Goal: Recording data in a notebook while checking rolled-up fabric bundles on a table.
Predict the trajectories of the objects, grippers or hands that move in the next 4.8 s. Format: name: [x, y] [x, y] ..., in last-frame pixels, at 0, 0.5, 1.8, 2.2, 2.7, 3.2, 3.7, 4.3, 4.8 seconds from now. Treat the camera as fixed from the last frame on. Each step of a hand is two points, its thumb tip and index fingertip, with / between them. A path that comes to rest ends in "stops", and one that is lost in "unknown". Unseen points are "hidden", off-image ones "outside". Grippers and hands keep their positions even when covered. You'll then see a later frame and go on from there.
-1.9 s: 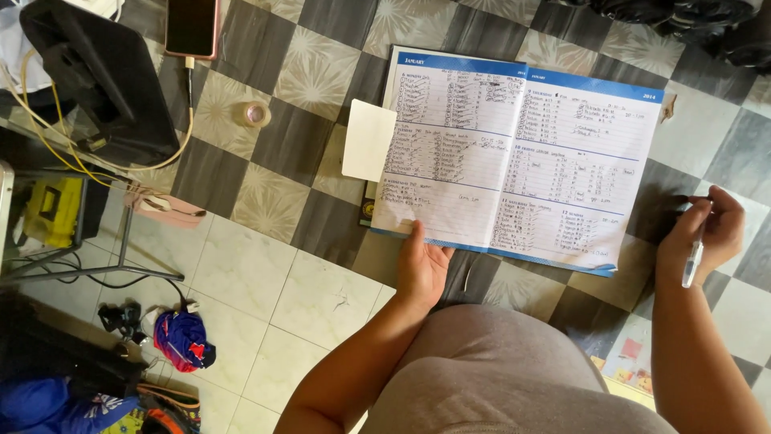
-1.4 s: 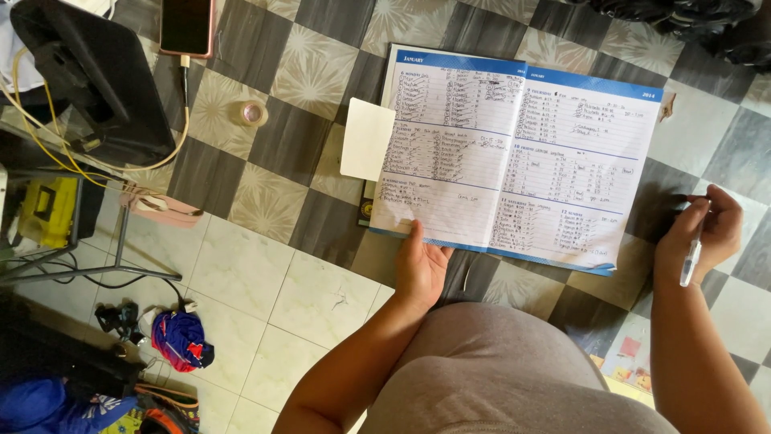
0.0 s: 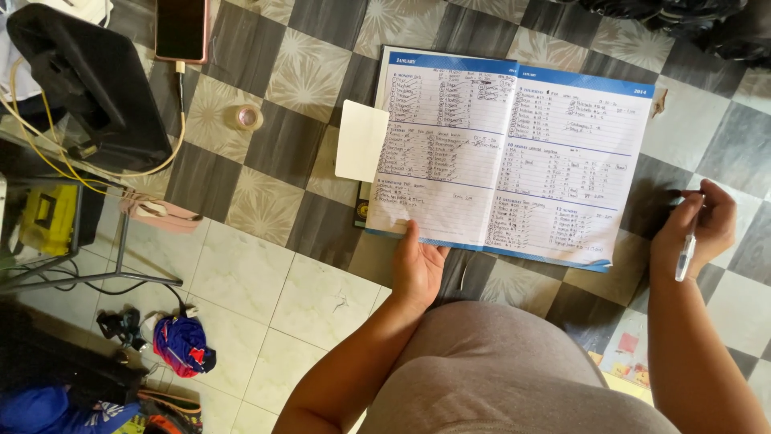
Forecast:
left hand: [409, 222]/[420, 202] [411, 221]/[423, 202] [411, 223]/[425, 202] [411, 221]/[424, 203] [459, 241]/[461, 223] [537, 247]/[571, 229] [527, 253]/[550, 220] stops

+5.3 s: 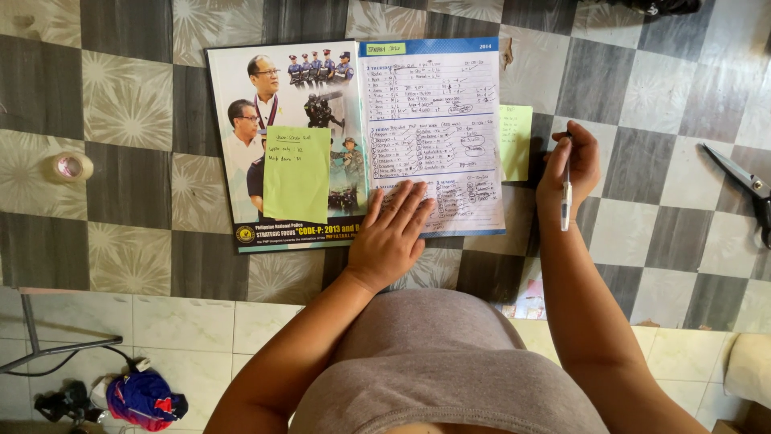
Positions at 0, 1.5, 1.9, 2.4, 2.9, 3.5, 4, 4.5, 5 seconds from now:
white ballpoint pen: [566, 187] [564, 188] [532, 183] [482, 161] [488, 146] [730, 182] outside outside outside
left hand: [423, 236]/[435, 200] [423, 235]/[435, 200] [423, 234]/[433, 201] [422, 233]/[432, 201] [425, 232]/[435, 200] [436, 240]/[450, 209] [428, 231]/[419, 204] unknown
right hand: [571, 139]/[569, 126] [568, 138]/[567, 127] [487, 124]/[496, 128] [424, 138]/[433, 151] [445, 124]/[445, 146] [728, 119]/[720, 106] outside outside outside

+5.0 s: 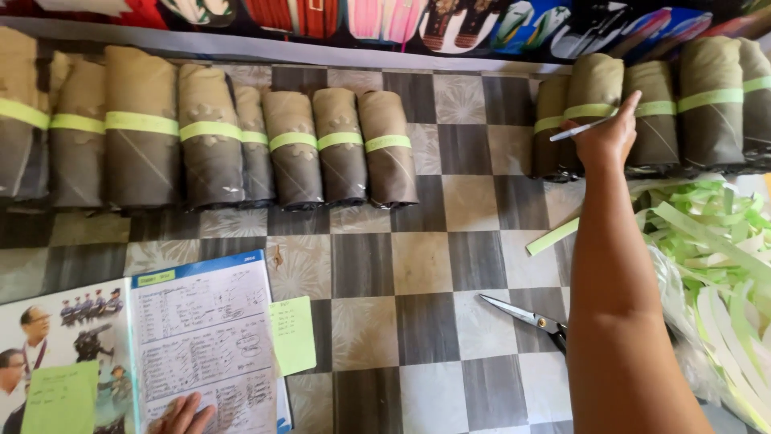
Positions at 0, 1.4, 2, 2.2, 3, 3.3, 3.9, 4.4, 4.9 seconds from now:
white ballpoint pen: [583, 127] [347, 374] [336, 395] [333, 391] [325, 386] stops
rolled olive fabric bundle with green band: [592, 106] [284, 161] stops
left hand: [220, 432]/[216, 408] outside/[202, 414] outside/[191, 419] outside/[192, 417] outside/[181, 418] stops
right hand: [565, 126]/[641, 92] [327, 343]/[330, 324] [328, 364]/[332, 351] [332, 359]/[329, 351] [320, 358]/[323, 345] stops

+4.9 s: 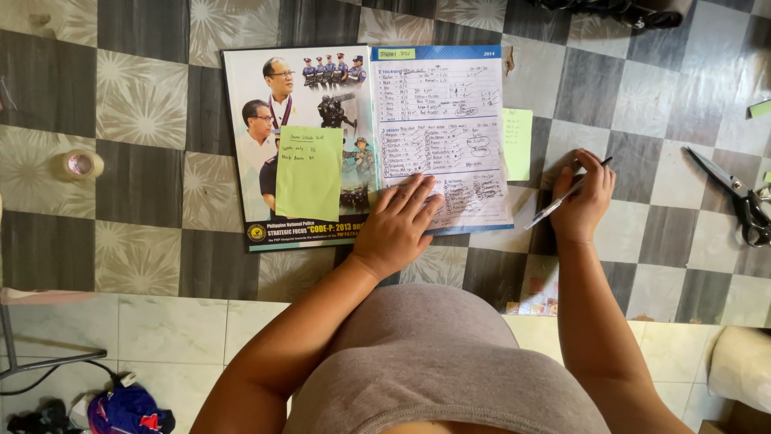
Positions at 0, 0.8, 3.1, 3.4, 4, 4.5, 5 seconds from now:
white ballpoint pen: [566, 194] [520, 136] outside outside outside outside [636, 160]
left hand: [431, 230]/[442, 196] [433, 231]/[443, 199] [452, 245]/[452, 210] [463, 240]/[469, 200] [464, 236]/[472, 200] [469, 238]/[475, 205] [464, 238]/[471, 208]
right hand: [567, 169]/[576, 157] [459, 120]/[467, 127] outside outside outside outside [631, 125]/[649, 108]

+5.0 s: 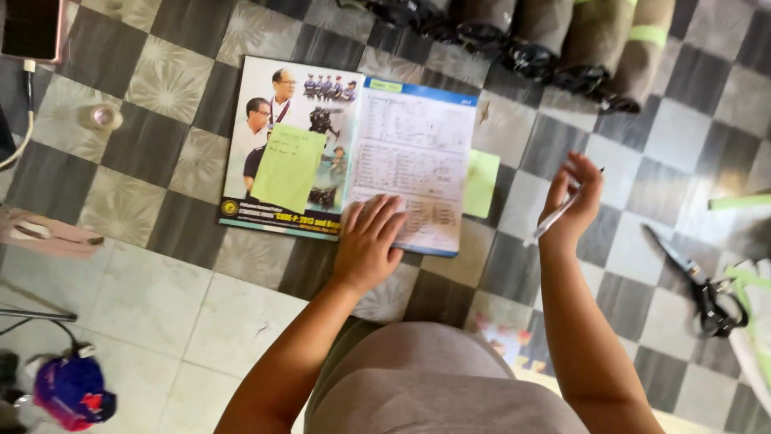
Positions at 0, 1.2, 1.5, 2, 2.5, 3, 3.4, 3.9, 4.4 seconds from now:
white ballpoint pen: [566, 205] [498, 247] [499, 246] [497, 246] [498, 246] [500, 250] [437, 147] [436, 160] [421, 159]
left hand: [399, 244]/[406, 214] [379, 245]/[392, 213] [381, 245]/[392, 213] [381, 245]/[393, 213] [381, 245]/[393, 212] [382, 244]/[392, 213] [380, 244]/[390, 216] [384, 246]/[397, 214] [384, 243]/[395, 212]
right hand: [565, 173]/[579, 159] [509, 222]/[513, 208] [510, 222]/[511, 209] [507, 220]/[511, 208] [508, 221]/[511, 209] [505, 184]/[497, 168] [389, 127]/[399, 148] [398, 134]/[401, 158] [389, 135]/[398, 156]

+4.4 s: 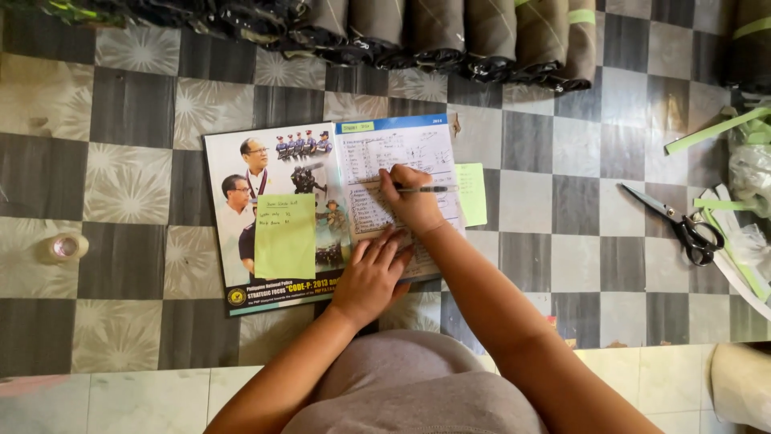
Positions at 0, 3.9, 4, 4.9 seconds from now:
white ballpoint pen: [419, 189] hidden hidden [473, 192]
left hand: [410, 280]/[413, 249] [444, 272]/[442, 244] [441, 273]/[441, 243] [436, 276]/[441, 252]

